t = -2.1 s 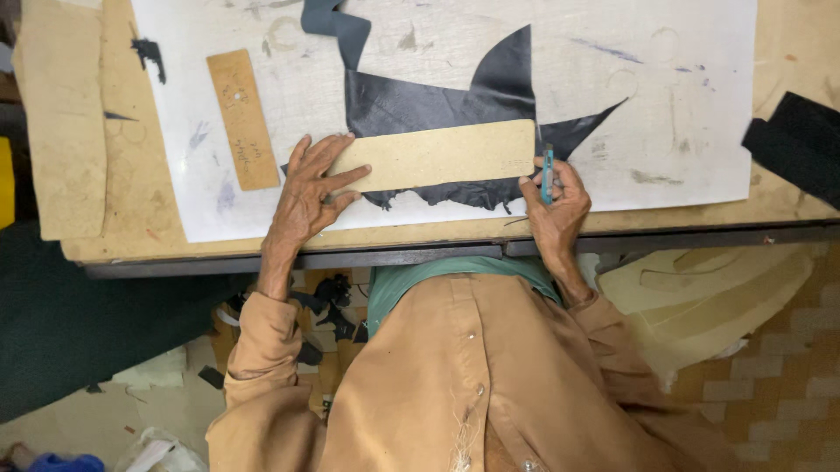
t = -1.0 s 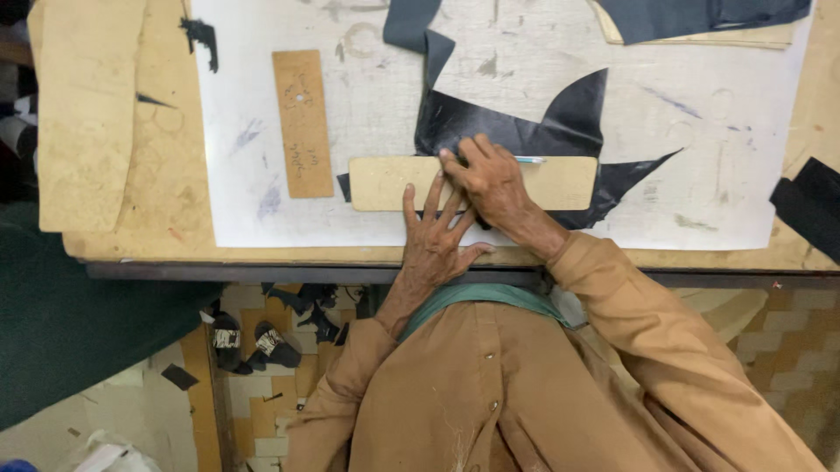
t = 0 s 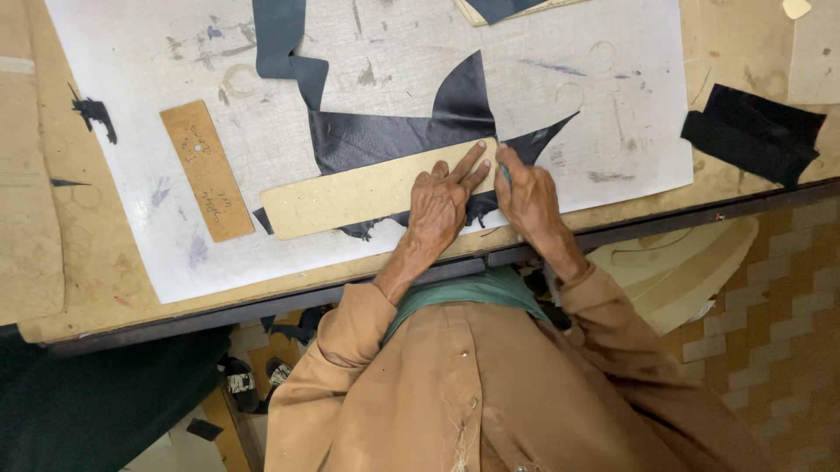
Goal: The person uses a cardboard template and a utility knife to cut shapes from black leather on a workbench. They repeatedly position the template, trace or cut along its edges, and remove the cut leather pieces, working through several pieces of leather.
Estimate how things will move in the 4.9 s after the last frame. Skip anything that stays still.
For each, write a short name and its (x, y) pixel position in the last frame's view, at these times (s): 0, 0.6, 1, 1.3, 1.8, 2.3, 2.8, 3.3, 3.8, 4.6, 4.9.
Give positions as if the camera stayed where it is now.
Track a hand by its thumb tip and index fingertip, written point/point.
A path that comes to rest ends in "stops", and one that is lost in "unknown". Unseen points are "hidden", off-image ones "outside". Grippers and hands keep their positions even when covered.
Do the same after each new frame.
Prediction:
long cream cardboard template: (381, 187) (381, 187) (381, 187) (381, 187) (381, 187) (319, 144) (188, 92) stops
teal utility knife: (507, 177) (419, 203) (362, 220) (458, 211) (643, 192) (523, 232) (350, 228) (475, 200) (596, 173) (630, 114) (630, 114)
black leather rectangle: hidden hidden hidden hidden hidden (375, 198) (375, 198) (375, 198) (419, 188) (567, 155) (631, 35)
left hand: (458, 189)/(483, 162) (397, 170)/(419, 165) (399, 164)/(424, 160) (391, 178)/(430, 159) (359, 218)/(350, 161) (258, 167)/(261, 163) (316, 184)/(304, 156) (315, 184)/(340, 173) (361, 199)/(346, 188) (523, 108)/(513, 87) (491, 98)/(473, 44)
right hand: (499, 175)/(502, 159) (452, 226)/(433, 207) (375, 239)/(336, 223) (416, 222)/(381, 213) (634, 192)/(637, 176) (518, 214)/(521, 203) (336, 206)/(339, 190) (351, 254)/(346, 227) (592, 179)/(593, 166) (599, 172)/(604, 153) (717, 72)/(755, 29)

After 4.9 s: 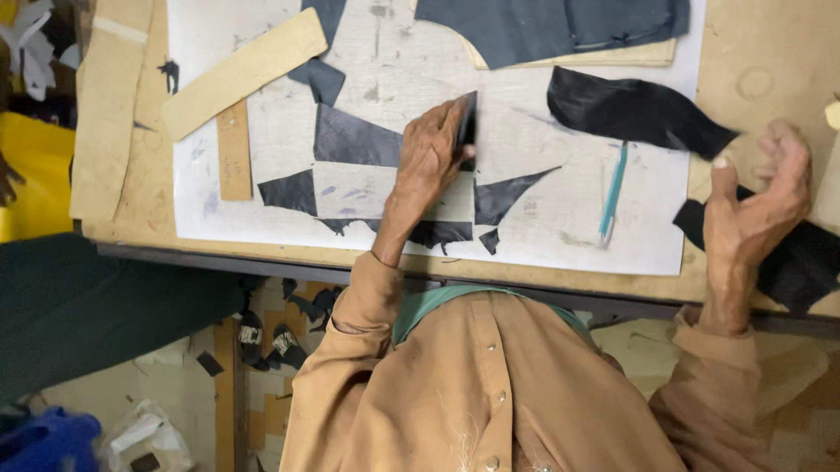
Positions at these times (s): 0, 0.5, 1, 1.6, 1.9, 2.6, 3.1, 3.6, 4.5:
large black leather sheet with grey back: (387, 142) (375, 119) (374, 93) (354, 75) (319, 120) (305, 126) (328, 128) (321, 46) (398, 103)
pointed black leather scrap: (505, 197) (505, 197) (505, 197) (505, 197) (505, 197) (505, 197) (505, 197) (505, 197) (391, 278)
left hand: (478, 141)/(464, 90) (484, 266)/(492, 256) (407, 201)/(398, 181) (313, 308)/(319, 296) (265, 356)/(273, 344) (234, 341)/(214, 326) (226, 344)/(215, 343) (81, 231)/(68, 215) (304, 190)/(298, 180)
right hand: (713, 168)/(756, 133) (509, 207)/(498, 187) (442, 300)/(429, 289) (384, 224)/(382, 211) (369, 165)/(371, 145) unknown

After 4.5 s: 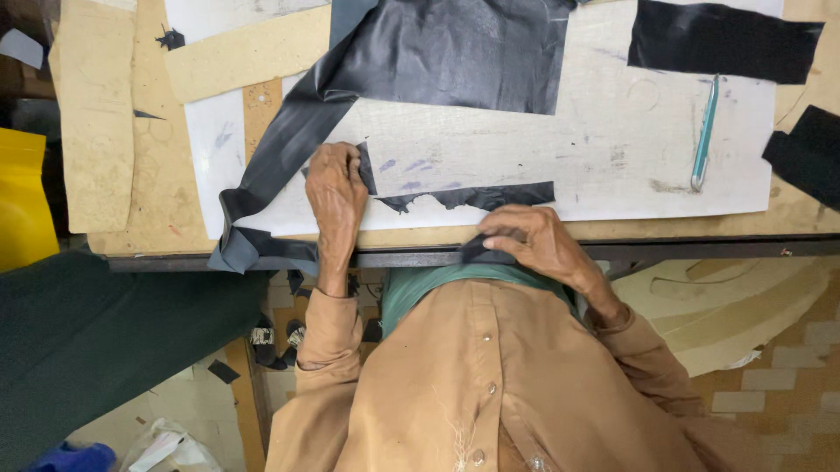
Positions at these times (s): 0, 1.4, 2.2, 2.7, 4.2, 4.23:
teal utility knife: (705, 134) (705, 134) (705, 134) (705, 134) (647, 88) (644, 80)
large black leather sheet with grey back: (459, 55) (449, 50) (451, 117) (460, 118) stops
left hand: (355, 166)/(351, 155) (295, 130)/(287, 142) (340, 184)/(309, 167) (390, 166)/(342, 138) (359, 191)/(312, 170) (364, 198)/(316, 175)
right hand: (499, 222)/(499, 203) (544, 51)/(559, 54) (565, 143)/(570, 117) (650, 132)/(668, 112) (614, 85)/(650, 69) (608, 77)/(651, 60)

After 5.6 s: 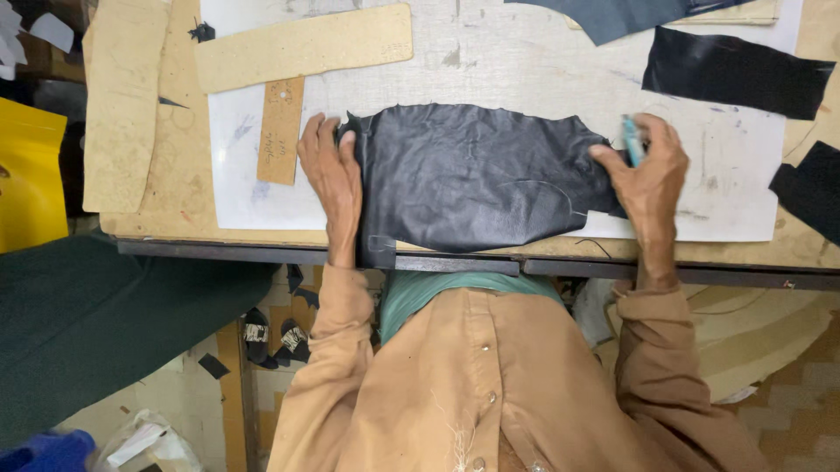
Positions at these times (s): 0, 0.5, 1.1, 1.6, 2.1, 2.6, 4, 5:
long cream cardboard template: (304, 47) (304, 47) (304, 47) (304, 47) (304, 47) (314, 45) (464, 134) (458, 130)
teal utility knife: (633, 143) (621, 159) (599, 139) (632, 126) (704, 130) (592, 184) (593, 148) (617, 119)
left hand: (355, 140)/(339, 122) (370, 151)/(367, 154) (349, 119)/(341, 122) (530, 168)/(480, 124) (391, 141)/(365, 100) (274, 85)/(254, 29) (366, 172)/(357, 145) (384, 170)/(367, 141)
right hand: (603, 152)/(638, 129) (612, 151)/(612, 155) (592, 125)/(610, 139) (597, 138)/(627, 130) (688, 146)/(685, 129) (590, 197)/(590, 181) (574, 158)/(587, 139) (608, 134)/(616, 104)

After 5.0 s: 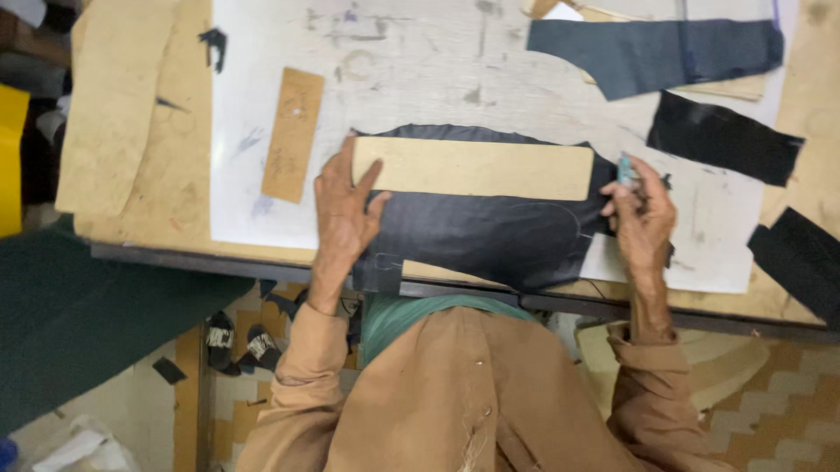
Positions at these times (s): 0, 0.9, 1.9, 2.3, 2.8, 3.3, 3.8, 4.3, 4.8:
teal utility knife: (623, 176) (436, 134) (595, 171) (578, 227) (577, 196) (576, 158) (516, 32) (408, 227) (417, 219)
thin black leather trimming: hidden hidden (465, 135) (465, 135) (465, 135) (465, 135) (477, 75) hidden hidden
left hand: (393, 197)/(378, 167) (460, 231)/(437, 185) (539, 195)/(564, 172) (536, 198)/(574, 175) (541, 192)/(576, 173) (482, 192)/(474, 178) (455, 201)/(444, 166) (423, 163)/(440, 160) (421, 163)/(453, 158)
right hand: (610, 185)/(620, 158) (390, 149)/(371, 133) (589, 175)/(595, 164) (573, 218)/(579, 201) (629, 291)/(619, 267) (563, 166)/(572, 151) (493, 35)/(505, 20) (401, 209)/(401, 187) (375, 175)/(374, 167)

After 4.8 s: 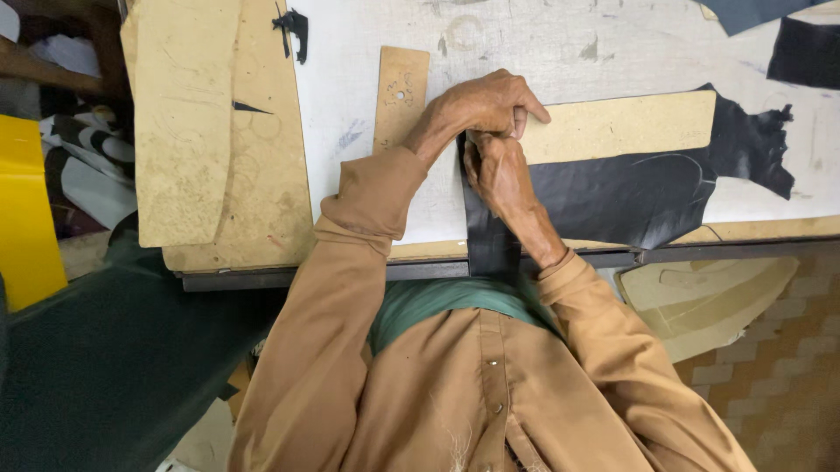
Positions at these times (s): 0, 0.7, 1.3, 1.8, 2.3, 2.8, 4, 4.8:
long cream cardboard template: (588, 128) (588, 128) (588, 128) (588, 128) (637, 25) outside stops
teal utility knife: (528, 191) (540, 177) (543, 171) outside (730, 129) (687, 102) (694, 174) (692, 150)
large black leather sheet with grey back: (591, 186) (591, 186) (591, 186) (591, 186) (591, 186) (601, 184) (594, 206) (572, 139)
long black leather rectangle: hidden hidden hidden hidden (571, 123) (596, 136) (552, 26) (552, 26)
left hand: (507, 131)/(541, 121) (514, 122)/(545, 126) (506, 128)/(530, 128) (523, 149)/(531, 131) (492, 60)/(505, 52) (500, 137)/(489, 111) (473, 178)/(468, 185) (508, 163)/(471, 129)
right hand: (472, 150)/(470, 142) (521, 188)/(481, 162) (521, 191)/(489, 167) (803, 168)/(770, 146) (728, 134)/(724, 122) (675, 119)/(679, 99) (678, 178)/(694, 167) (667, 148)/(680, 141)

